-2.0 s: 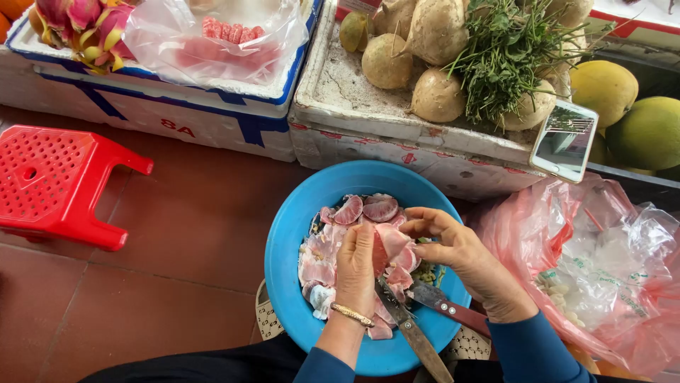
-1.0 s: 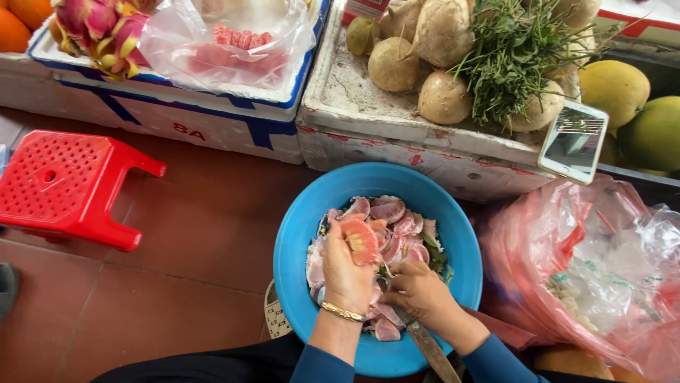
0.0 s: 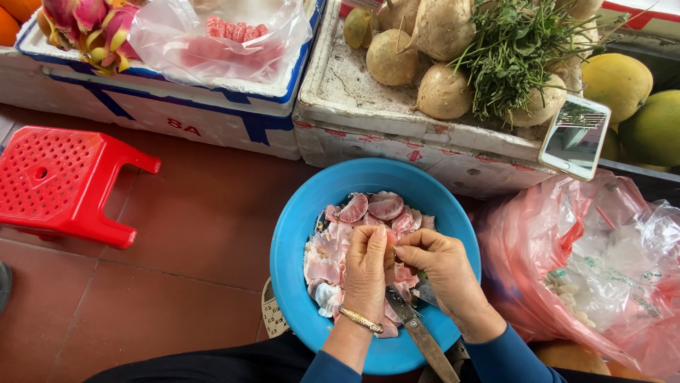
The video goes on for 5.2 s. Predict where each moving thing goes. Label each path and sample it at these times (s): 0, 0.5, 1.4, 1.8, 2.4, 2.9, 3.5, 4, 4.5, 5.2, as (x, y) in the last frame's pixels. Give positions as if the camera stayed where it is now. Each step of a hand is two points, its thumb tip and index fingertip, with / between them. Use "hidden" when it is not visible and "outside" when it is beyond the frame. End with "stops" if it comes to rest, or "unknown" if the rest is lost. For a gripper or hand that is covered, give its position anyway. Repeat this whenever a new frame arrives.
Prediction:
left hand: (383, 228)/(389, 240) (389, 230)/(392, 246) (388, 227)/(398, 239) (395, 229)/(397, 238) (394, 227)/(399, 242) (391, 227)/(393, 239) (384, 224)/(392, 230) (383, 222)/(388, 229) (379, 222)/(392, 229) (371, 219)/(384, 224)
right hand: (395, 249)/(397, 251) (400, 254)/(404, 254) (405, 247)/(404, 246) (404, 245)/(405, 249) (408, 250)/(409, 249) (414, 260)/(415, 261) (411, 250)/(412, 246) (402, 251)/(402, 246) (404, 256)/(405, 252) (396, 262)/(398, 262)

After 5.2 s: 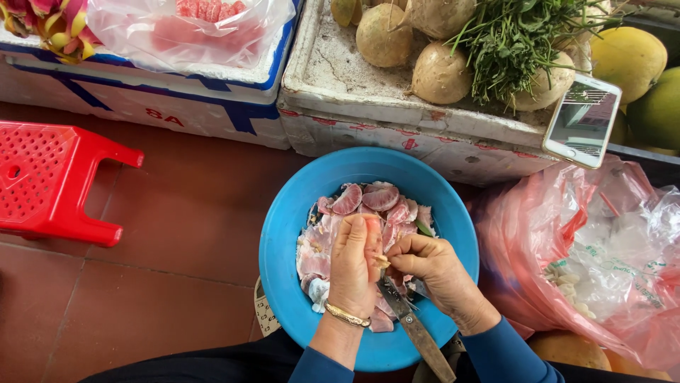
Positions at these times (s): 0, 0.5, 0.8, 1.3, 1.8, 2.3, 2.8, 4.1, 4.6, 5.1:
peeled pink pomelo segment: (374, 236) (373, 235) (373, 234) (373, 235) (371, 233) (369, 233) (372, 237) (390, 241) (367, 240) (363, 237)
knife with brown wooden handle: (412, 323) (412, 323) (412, 323) (412, 323) (412, 323) (412, 323) (412, 323) (412, 323) (411, 314) (442, 309)
left hand: (360, 217)/(375, 222) (359, 216)/(374, 221) (360, 217)/(372, 223) (359, 216)/(374, 226) (359, 216)/(372, 223) (356, 215)/(368, 227) (356, 213)/(376, 219) (358, 218)/(389, 219) (344, 213)/(372, 212) (340, 210)/(365, 228)
right hand: (389, 261)/(390, 260) (385, 251)/(393, 257) (378, 270)/(384, 270) (383, 268)/(387, 269) (386, 272)/(388, 270) (390, 273)/(386, 274) (402, 259)/(399, 254) (395, 244)/(408, 241) (409, 323)/(391, 285) (459, 315)/(436, 268)

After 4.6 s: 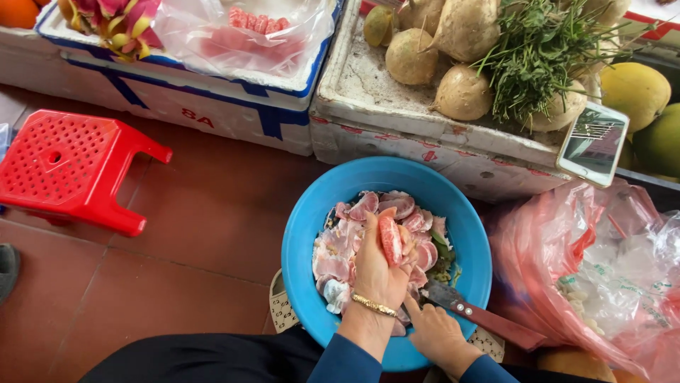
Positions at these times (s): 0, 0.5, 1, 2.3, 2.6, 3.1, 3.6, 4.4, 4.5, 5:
peeled pink pomelo segment: (390, 238) (386, 236) (401, 243) (409, 246) (420, 259) (406, 249) (408, 248) (431, 268) (428, 267) (417, 261)
knife with brown wooden handle: (423, 319) (462, 302) (450, 312) (428, 293) (494, 314) (450, 311) (433, 306) (466, 285) (522, 316) (505, 290)
left hand: (370, 212)/(396, 213) (365, 210)/(389, 227) (378, 214)/(411, 243) (377, 228)/(410, 250) (395, 220)/(422, 236) (378, 220)/(406, 224) (368, 225)/(399, 222) (409, 233)/(434, 238) (402, 228)/(427, 233) (391, 232)/(417, 232)
right hand: (419, 329)/(402, 291) (478, 310)/(454, 269) (453, 337)/(459, 280) (429, 318)/(434, 262) (477, 294)/(459, 251) (452, 341)/(449, 283) (426, 336)/(437, 270) (462, 310)/(463, 259) (513, 283)/(504, 234) (501, 285)/(486, 309)

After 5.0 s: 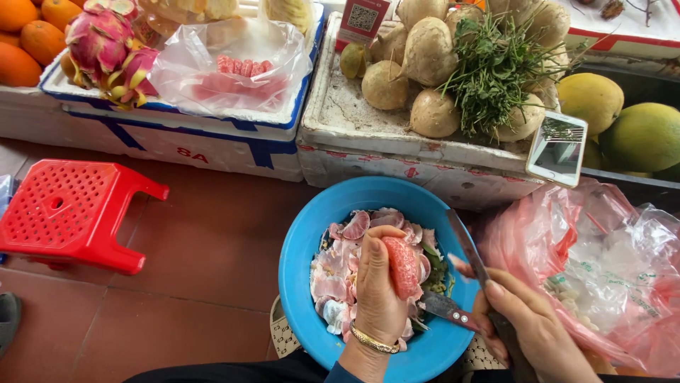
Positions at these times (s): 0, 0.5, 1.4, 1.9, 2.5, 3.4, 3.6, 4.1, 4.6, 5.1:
peeled pink pomelo segment: (402, 266) (371, 258) (381, 194) (297, 15) (219, 64) (212, 71) (217, 74) (212, 76) stops
knife with brown wooden handle: (486, 285) (416, 332) hidden hidden hidden hidden hidden hidden (425, 334) (414, 329)
left hand: (374, 241)/(400, 239) (336, 237)/(369, 231) (334, 150)/(342, 142) (182, 104)/(197, 107) (189, 85)/(189, 80) (200, 97)/(190, 86) (201, 95)/(191, 86) (176, 63)/(187, 81) (359, 182)/(363, 170) (383, 261)/(391, 261)
right hand: (483, 282)/(473, 306) (425, 286)/(429, 288) (398, 185)/(392, 167) (303, 3)/(299, 2) (214, 60)/(222, 54) (215, 82)/(215, 75) (220, 87)/(218, 77) (313, 104)/(302, 83) (434, 350)/(420, 302) (434, 340)/(407, 312)

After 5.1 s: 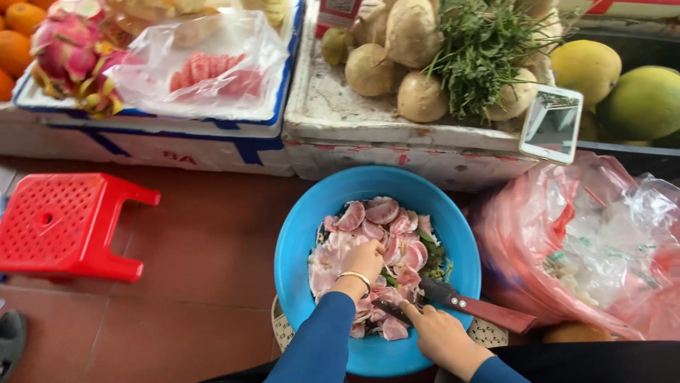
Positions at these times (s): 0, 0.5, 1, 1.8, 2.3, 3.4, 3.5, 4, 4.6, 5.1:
knife with brown wooden handle: (409, 318) (412, 337) (423, 297) outside (434, 309) (423, 298) (422, 292) (431, 277) (464, 268) (482, 258)
pomelo segment with pale membrane: hidden hidden (372, 222) (421, 290) (398, 247) (387, 242) (407, 246) (419, 253) (426, 270) (444, 275)
left hand: (374, 254)/(383, 252) (421, 263)/(406, 251) (358, 232)/(358, 223) (404, 271)/(417, 270) (377, 225)/(395, 228) (369, 219)/(395, 227) (393, 225)/(415, 233) (410, 228)/(405, 262) (430, 242)/(438, 239) (457, 266)/(461, 275)
right hand: (429, 328)/(402, 301) (429, 350)/(397, 310) (414, 318)/(408, 275) (483, 365)/(441, 302) (430, 316)/(410, 271) (420, 314)/(421, 253) (421, 309)/(424, 248) (425, 300)/(422, 250) (477, 270)/(446, 248) (491, 245)/(456, 220)

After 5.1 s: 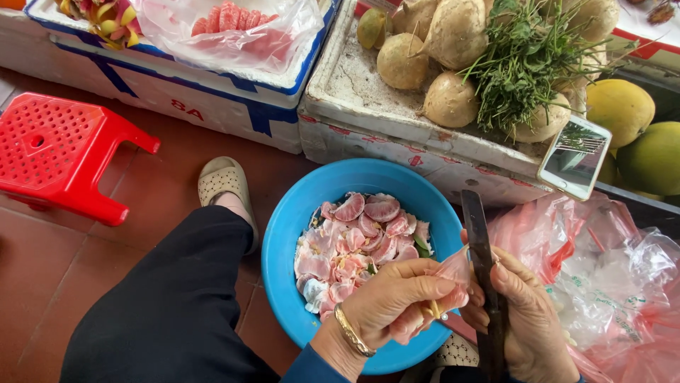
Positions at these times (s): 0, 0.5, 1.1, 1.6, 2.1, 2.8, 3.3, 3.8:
knife with brown wooden handle: (486, 283) (422, 348) (400, 337) stops
pomelo segment with pale membrane: (438, 292) (443, 363) (400, 262) (410, 260) (405, 264) (407, 263) stops
left hand: (454, 284)/(455, 295) (471, 352)/(492, 343) (392, 243)/(402, 242) (404, 250)/(410, 241) (396, 246)/(398, 234) (397, 244)/(417, 248) (390, 244)/(415, 244) (397, 244)/(416, 246)
right hand: (495, 271)/(461, 237) (406, 277)/(399, 267) (421, 256)/(419, 255) (424, 259)/(419, 257) (423, 263)/(422, 262) (422, 262)/(413, 259) (415, 260)/(412, 260) (412, 261)/(410, 260)

